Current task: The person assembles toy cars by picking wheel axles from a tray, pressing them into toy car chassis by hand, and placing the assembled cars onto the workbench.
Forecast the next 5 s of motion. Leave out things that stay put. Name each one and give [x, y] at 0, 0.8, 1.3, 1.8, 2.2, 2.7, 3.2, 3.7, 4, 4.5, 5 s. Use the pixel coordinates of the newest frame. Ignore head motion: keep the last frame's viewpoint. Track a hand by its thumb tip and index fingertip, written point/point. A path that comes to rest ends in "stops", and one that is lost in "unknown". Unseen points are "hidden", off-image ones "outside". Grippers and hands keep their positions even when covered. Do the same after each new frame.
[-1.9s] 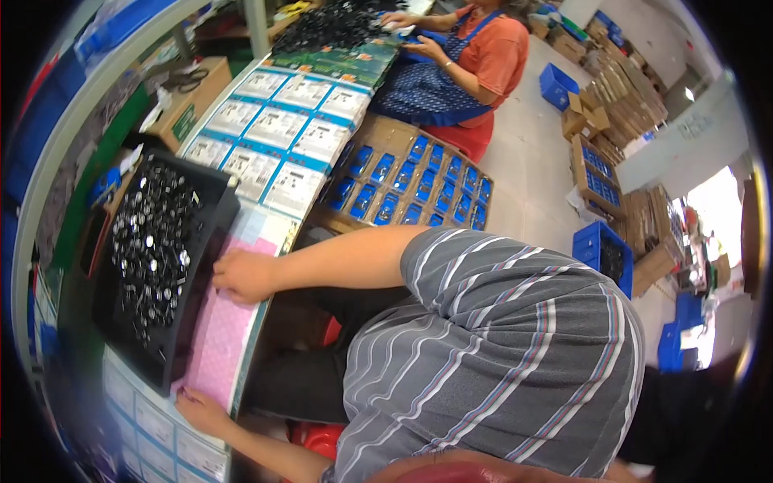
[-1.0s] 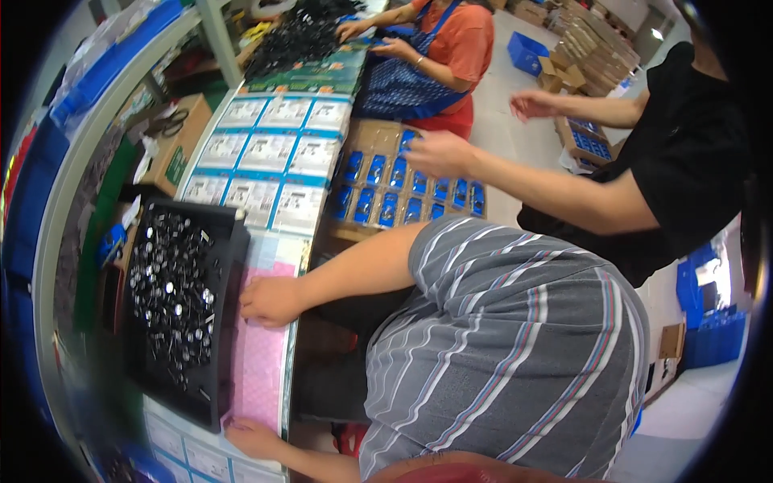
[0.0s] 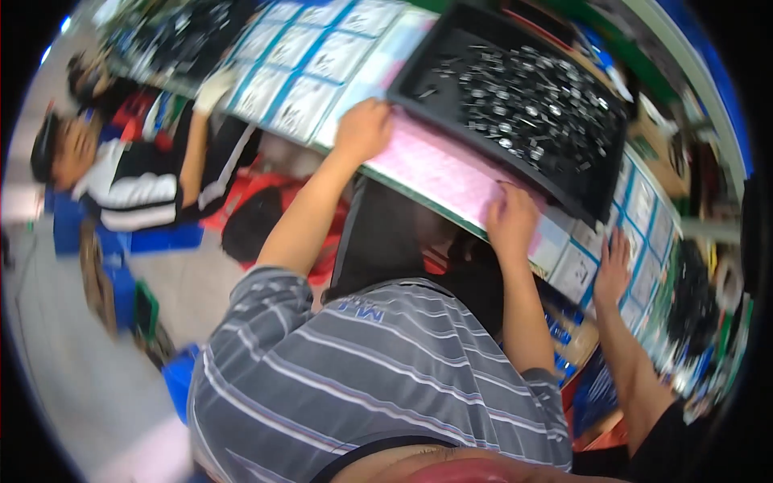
axle with black wheels: hidden hidden hidden hidden hidden hidden hidden [565, 131] [612, 189] [650, 308] [637, 297]
left hand: [391, 118]/[389, 110] [390, 117]/[390, 109] [395, 120]/[393, 113] [397, 122]/[395, 114] [394, 121]/[392, 112] [386, 119]/[383, 111] [381, 116]/[376, 110] [381, 116]/[378, 110] [374, 117]/[373, 113] [373, 110]/[369, 102] [397, 139]/[396, 135]
right hand: [495, 201]/[500, 185] [501, 192]/[505, 180] [506, 193]/[510, 182] [509, 192]/[513, 182] [506, 192]/[509, 181] [495, 196]/[501, 182] [566, 134]/[575, 123] [560, 131]/[566, 123] [602, 191]/[611, 184] [646, 300]/[663, 304] [631, 290]/[642, 293]

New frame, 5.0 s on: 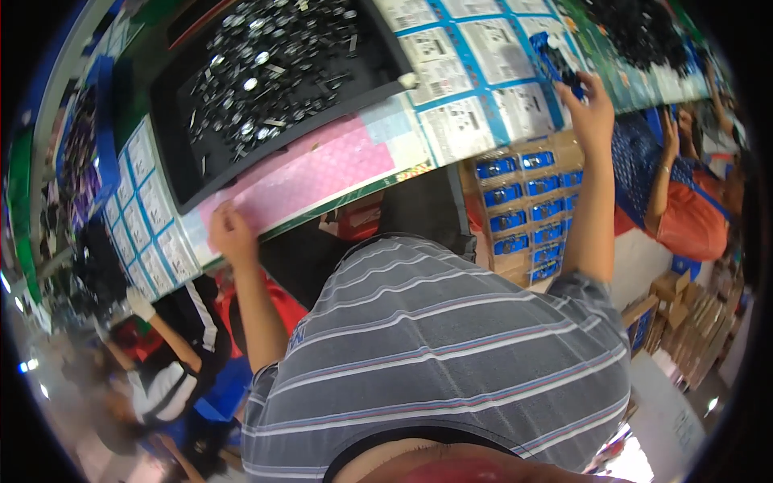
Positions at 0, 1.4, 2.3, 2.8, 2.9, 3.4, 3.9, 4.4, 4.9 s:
blue toy car: [556, 64] [252, 233] [241, 241] [178, 255] [164, 255] [145, 252] [131, 274] [131, 274] hidden
axle with black wheels: [576, 85] hidden [272, 218] [197, 242] [181, 247] [154, 254] hidden hidden hidden
axle with black wheels: hidden [251, 228] [241, 227] [167, 255] [152, 257] [135, 248] hidden hidden hidden
left hand: [233, 207]/[231, 202] [303, 214]/[305, 202] [260, 227]/[252, 200] [174, 254]/[175, 244] [159, 256]/[162, 248] [139, 251]/[146, 252] [186, 203]/[180, 200] [215, 192]/[207, 188] [214, 195]/[205, 189]
right hand: [561, 85]/[577, 74] [267, 241]/[240, 211] [282, 245]/[256, 206] [329, 154]/[325, 143] [328, 154]/[322, 143] [327, 155]/[323, 144] [326, 157]/[319, 146] [297, 61]/[276, 38] [318, 73]/[300, 54]

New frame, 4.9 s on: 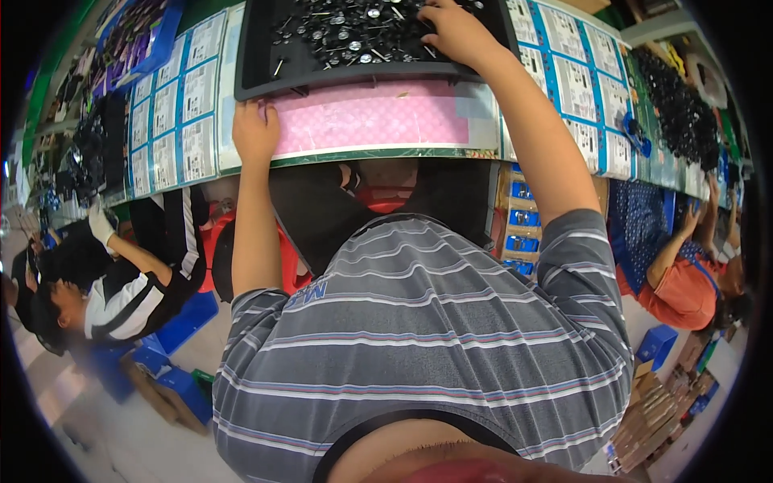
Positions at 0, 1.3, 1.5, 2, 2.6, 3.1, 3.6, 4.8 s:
blue toy car: [635, 135] [637, 133] [639, 132] [448, 150] [359, 140] [359, 129] [297, 147] [157, 150]
axle with black wheels: [429, 24] [647, 146] [645, 147] [467, 166] [390, 142] [357, 143] [327, 144] [159, 163]
axle with black wheels: hidden hidden hidden hidden [444, 20] [345, 128] [277, 143] [153, 138]
left hand: [270, 104]/[263, 95] [262, 104]/[251, 95] [266, 114]/[263, 106] [451, 153]/[454, 130] [373, 142]/[375, 132] [397, 147]/[388, 123] [308, 144]/[307, 131] [219, 117]/[210, 109]
right hand: [432, 38]/[424, 15] [639, 149]/[648, 135] [636, 146]/[648, 139] [463, 187]/[475, 148] [443, 21]/[456, 17] [359, 146]/[355, 107] [422, 102]/[425, 91] [447, 102]/[448, 100]

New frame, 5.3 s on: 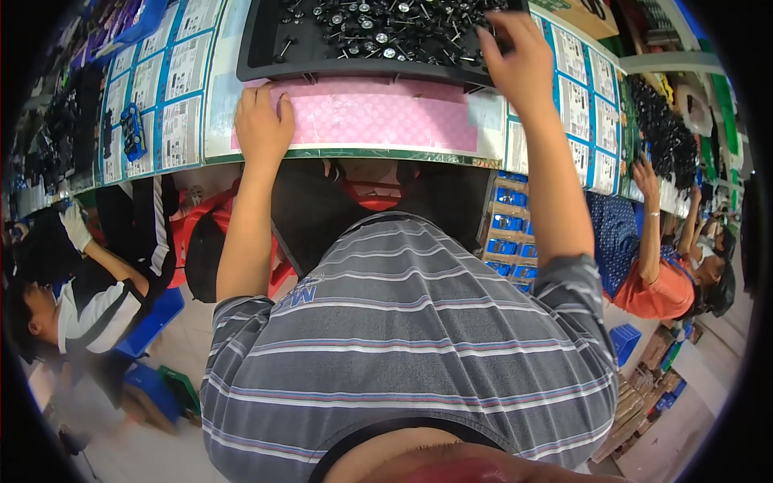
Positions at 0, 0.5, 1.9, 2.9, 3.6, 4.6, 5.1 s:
blue toy car: hidden hidden hidden [637, 167] [479, 150] [365, 135] [378, 138]
axle with black wheels: hidden [455, 25] [616, 154] [639, 175] [505, 164] [392, 138] [412, 141]
axle with black wheels: hidden hidden hidden hidden hidden [495, 44] [400, 111]
left hand: [287, 96]/[276, 86] [283, 97]/[274, 88] [267, 98]/[256, 90] [262, 99]/[253, 93] [447, 159]/[449, 136] [382, 137]/[385, 126] [398, 142]/[401, 134]
right hand: [485, 31]/[491, 19] [450, 31]/outside [594, 144]/[609, 140] [629, 169]/[641, 169] [465, 180]/[484, 144] [495, 32]/[498, 25] [410, 136]/[429, 117]

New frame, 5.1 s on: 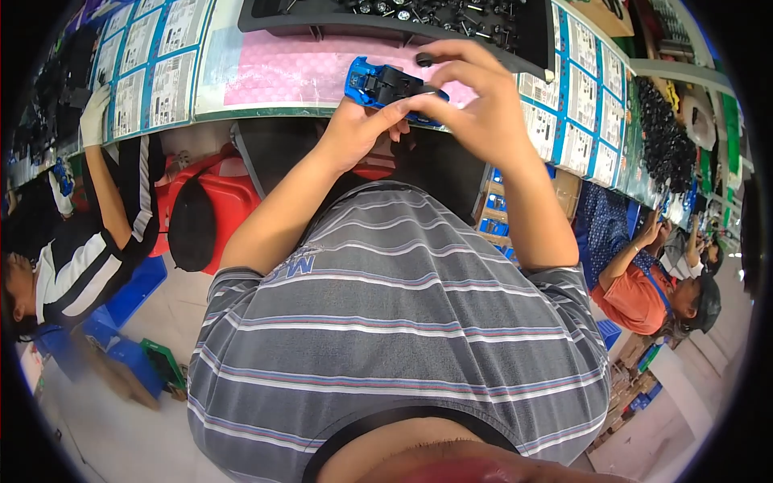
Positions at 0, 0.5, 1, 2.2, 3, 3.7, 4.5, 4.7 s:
blue toy car: [394, 91] [349, 94] [167, 81] [116, 86] stops
axle with black wheels: [428, 100] [368, 106] [181, 84] [113, 101] [113, 101] [113, 101] hidden hidden
axle with black wheels: [424, 63] [313, 83] [145, 79] [120, 68] [120, 68] [120, 68] hidden hidden
axle with black wheels: hidden hidden hidden hidden [482, 21] [483, 23] [591, 65] [569, 110]
left hand: [405, 106]/[408, 98] [361, 102]/[363, 92] [159, 80]/[165, 77] [280, 55]/[272, 46] [288, 55]/[280, 47] [288, 57]/[279, 47] [288, 56]/[281, 45] [281, 57]/[272, 45]
right hand: [421, 98]/[442, 81] [418, 75]/[426, 44] [473, 75]/[474, 75] [465, 3]/[486, 12] [483, 31]/[476, 16] [490, 33]/[474, 3] [570, 61]/[589, 64] [559, 109]/[577, 109]

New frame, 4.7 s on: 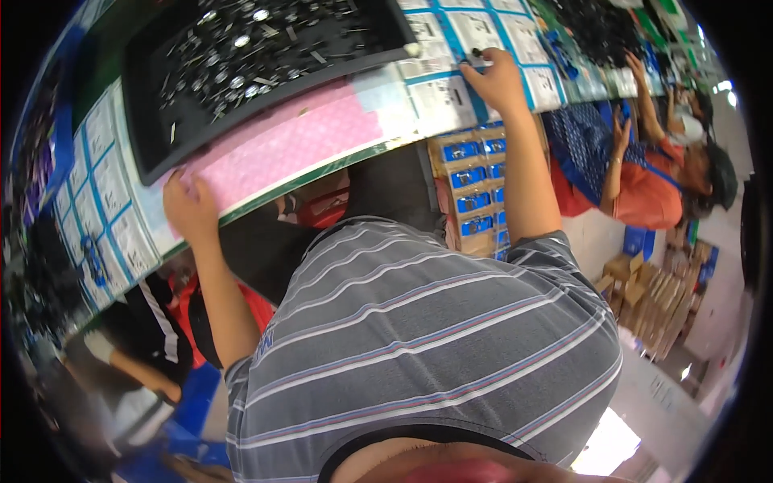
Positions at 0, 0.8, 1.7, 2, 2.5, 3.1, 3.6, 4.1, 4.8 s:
blue toy car: [558, 54] [562, 55] [317, 159] [245, 206] [231, 218] [235, 225] [226, 235] [184, 248] [110, 242]
axle with black wheels: [477, 59] [571, 68] [358, 143] [308, 157] [297, 161] [300, 166] [275, 176] [251, 185] [126, 234]
axle with black wheels: hidden hidden hidden hidden [348, 21] [321, 31] [254, 186] [200, 201] [102, 231]
left hand: [196, 175]/[184, 169] [187, 176]/[175, 173] [336, 153]/[334, 130] [288, 171]/[292, 152] [283, 176]/[288, 160] [292, 179]/[288, 157] [308, 178]/[294, 154] [233, 199]/[227, 185] [108, 236]/[114, 233]
right hand: [466, 65]/[485, 53] [561, 66]/[577, 59] [364, 162]/[362, 106] [356, 30]/[363, 18] [354, 32]/[357, 21] [333, 38]/[334, 31] [269, 203]/[252, 167] [301, 137]/[298, 121] [340, 104]/[339, 101]

